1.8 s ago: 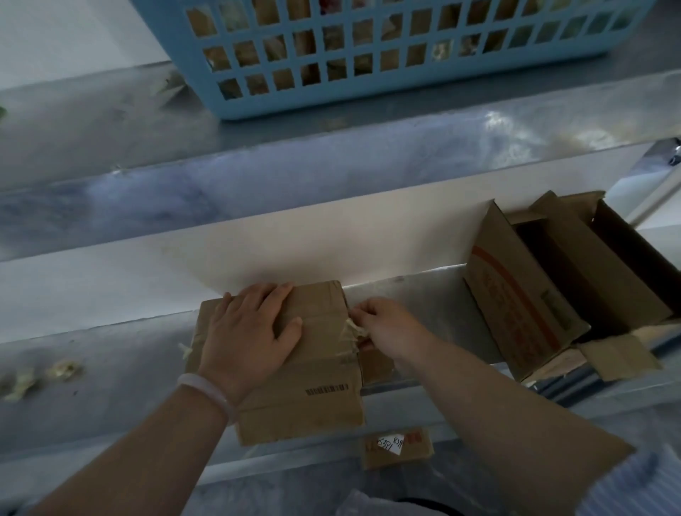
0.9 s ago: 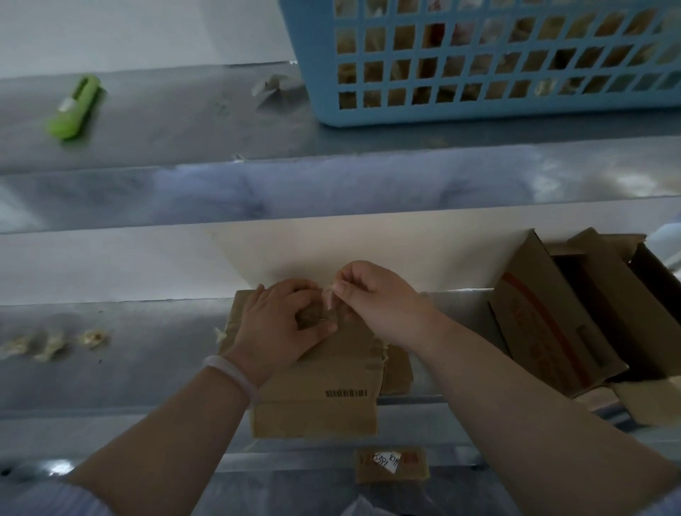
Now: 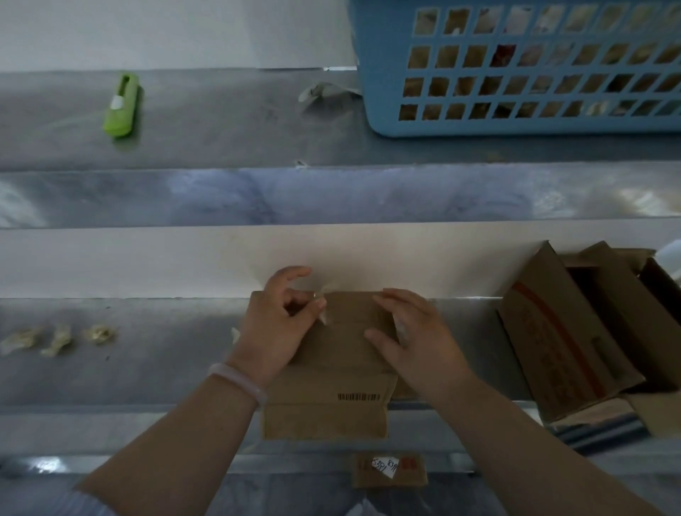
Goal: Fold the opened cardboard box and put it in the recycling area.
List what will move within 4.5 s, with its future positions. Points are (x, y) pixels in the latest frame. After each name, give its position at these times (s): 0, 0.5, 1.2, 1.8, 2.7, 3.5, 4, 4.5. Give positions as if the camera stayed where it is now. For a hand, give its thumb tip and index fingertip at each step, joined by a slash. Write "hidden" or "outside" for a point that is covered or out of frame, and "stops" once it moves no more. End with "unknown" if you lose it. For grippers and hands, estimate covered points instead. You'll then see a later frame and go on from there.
crumpled piece of clear packing tape: (322, 305) (346, 315) (345, 315) (349, 316) (353, 316) (337, 316) (308, 312) (319, 325)
left hand: (323, 299)/(320, 278) (331, 296)/(336, 307) (335, 314)/(333, 305) (338, 313)/(336, 306) (338, 312)/(339, 308) (337, 310)/(338, 298) (289, 309)/(297, 302) (317, 330)/(321, 319)
right hand: (366, 329)/(370, 294) (411, 344)/(411, 342) (438, 361)/(422, 352) (396, 372)/(398, 345) (427, 391)/(429, 395) (343, 316)/(328, 311) (340, 330)/(332, 310) (338, 336)/(333, 311)

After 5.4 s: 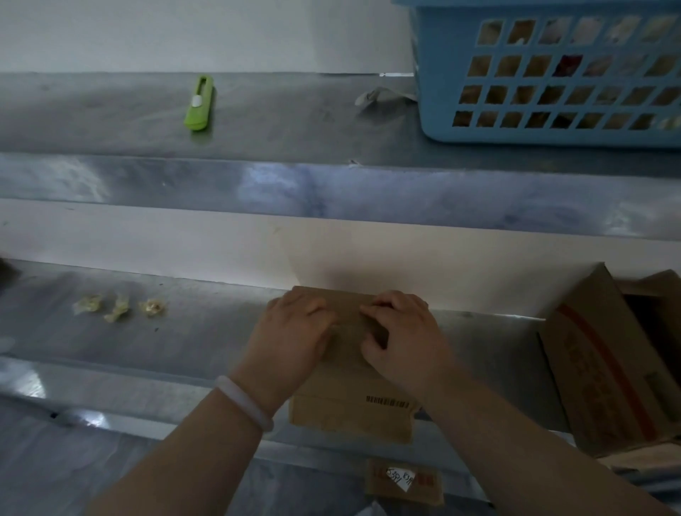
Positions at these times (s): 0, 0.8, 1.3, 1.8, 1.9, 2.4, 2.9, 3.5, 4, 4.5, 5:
crumpled piece of clear packing tape: (336, 328) (296, 308) (284, 314) (271, 326) (271, 326) (303, 309) (306, 309) (306, 310) (306, 308) (295, 304) (277, 311)
left hand: (330, 335)/(331, 329) (281, 294)/(280, 299) (302, 320)/(293, 297) (269, 312)/(267, 314) (269, 314)/(267, 315) (311, 292)/(296, 278) (296, 279)/(291, 287) (301, 279)/(286, 292) (299, 280)/(295, 285) (278, 286)/(279, 297) (273, 312)/(279, 306)
right hand: (363, 336)/(362, 307) (339, 344)/(355, 301) (336, 342)/(355, 300) stops

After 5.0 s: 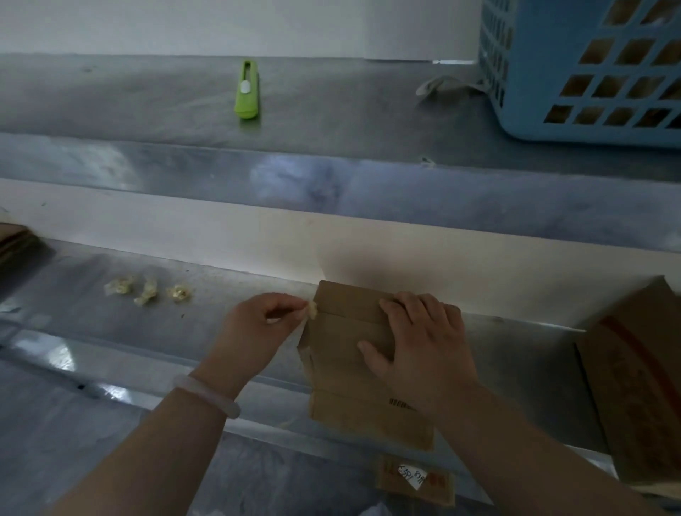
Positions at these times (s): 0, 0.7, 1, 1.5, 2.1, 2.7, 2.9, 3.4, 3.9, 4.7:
crumpled piece of clear packing tape: (312, 310) (300, 309) (294, 323) (310, 332) (322, 373) (208, 308) (202, 301) (206, 317) stops
left hand: (302, 308)/(309, 303) (293, 309)/(293, 311) (292, 329)/(286, 318) (308, 348)/(299, 336) (316, 369)/(295, 362) (200, 316)/(198, 301) (195, 287)/(192, 284) (286, 318)/(287, 316) (305, 347)/(317, 314) (336, 321)/(325, 275)
right hand: (363, 340)/(388, 310) (361, 333)/(387, 306) (361, 335)/(389, 308) (361, 337)/(387, 306) (362, 337)/(388, 307) (387, 344)/(383, 292) (394, 349)/(415, 292) (456, 344)/(451, 332) (461, 372)/(438, 348) (410, 341)/(437, 296)

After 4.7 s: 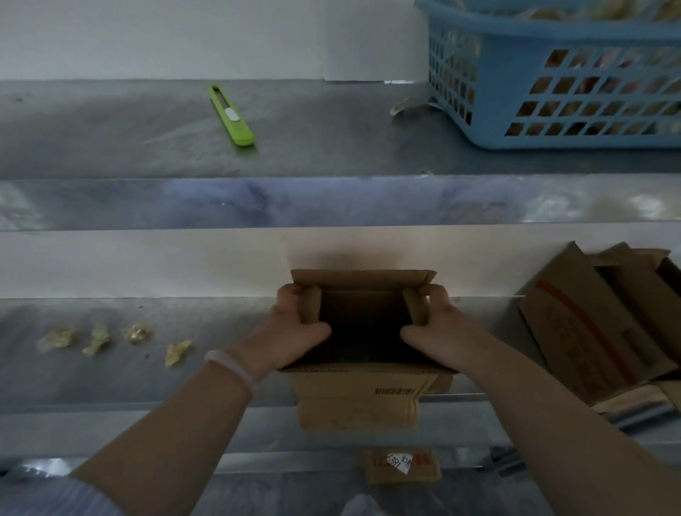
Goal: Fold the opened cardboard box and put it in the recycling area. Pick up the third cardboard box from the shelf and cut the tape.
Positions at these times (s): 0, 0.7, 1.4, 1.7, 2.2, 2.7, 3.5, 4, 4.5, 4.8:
brown cardboard box with barcode and white label: (364, 349) (401, 348) (395, 360) (389, 362) (384, 360) (390, 363) (178, 426) outside outside outside
left hand: (326, 326)/(305, 284) (298, 395)/(345, 341) (367, 385)/(358, 338) (370, 385)/(353, 337) (364, 379)/(343, 335) (324, 375)/(296, 363) (101, 438)/(64, 453) outside outside outside
right hand: (398, 331)/(412, 286) (475, 327)/(456, 327) (462, 402)/(459, 382) (448, 390)/(460, 348) (425, 370)/(442, 332) (442, 360)/(458, 353) (279, 386)/(302, 371) outside outside outside

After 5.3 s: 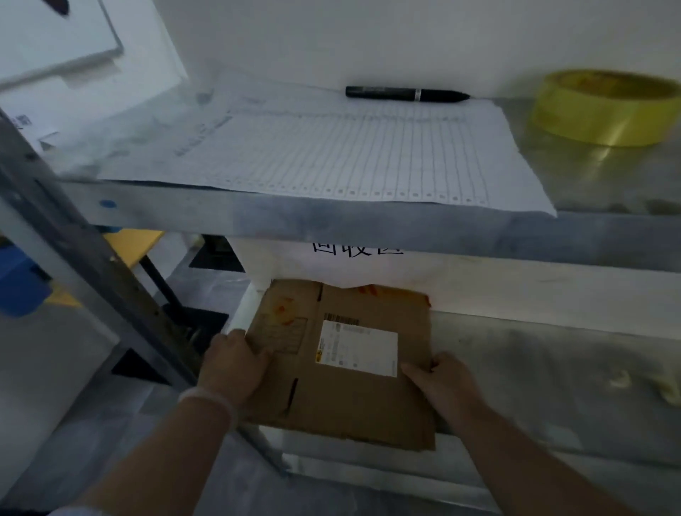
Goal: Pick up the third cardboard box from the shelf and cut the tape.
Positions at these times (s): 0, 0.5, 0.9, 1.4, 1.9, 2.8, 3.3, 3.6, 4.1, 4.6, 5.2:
brown cardboard box with barcode and white label: (338, 362) (336, 363) (441, 351) hidden hidden hidden hidden hidden hidden hidden hidden
left hand: (268, 346)/(246, 344) (426, 339)/(429, 297) outside outside outside outside outside outside outside outside outside
right hand: (401, 361)/(418, 363) (488, 375)/(521, 337) outside unknown

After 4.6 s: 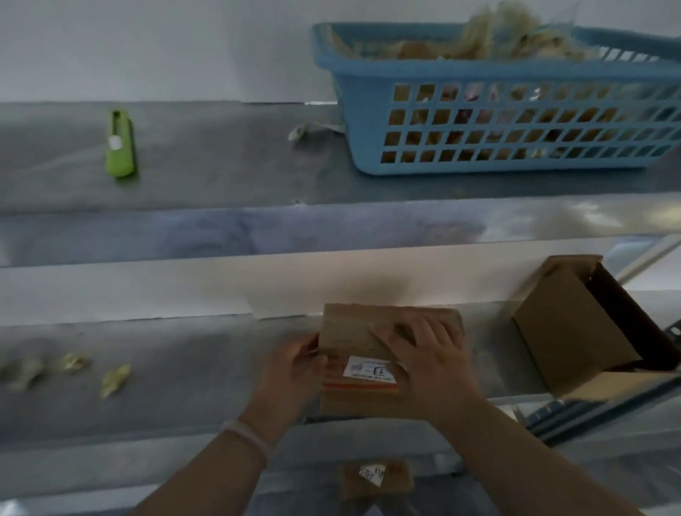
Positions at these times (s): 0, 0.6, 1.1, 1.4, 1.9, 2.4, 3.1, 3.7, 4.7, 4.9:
left hand: (323, 356)/(328, 339) (325, 349)/(322, 358) (324, 357)/(324, 366) (313, 338)/(314, 342) (325, 336)/(308, 310) (323, 311)/(312, 316) (325, 335)/(331, 320) (315, 340)/(319, 339) (323, 338)/(325, 336) (319, 335)/(321, 339)
right hand: (389, 375)/(382, 329) (390, 356)/(378, 317) (391, 358)/(380, 318) (390, 357)/(379, 316) (391, 360)/(379, 318) (390, 357)/(380, 315) (379, 345)/(379, 318) (349, 352)/(357, 311) stops

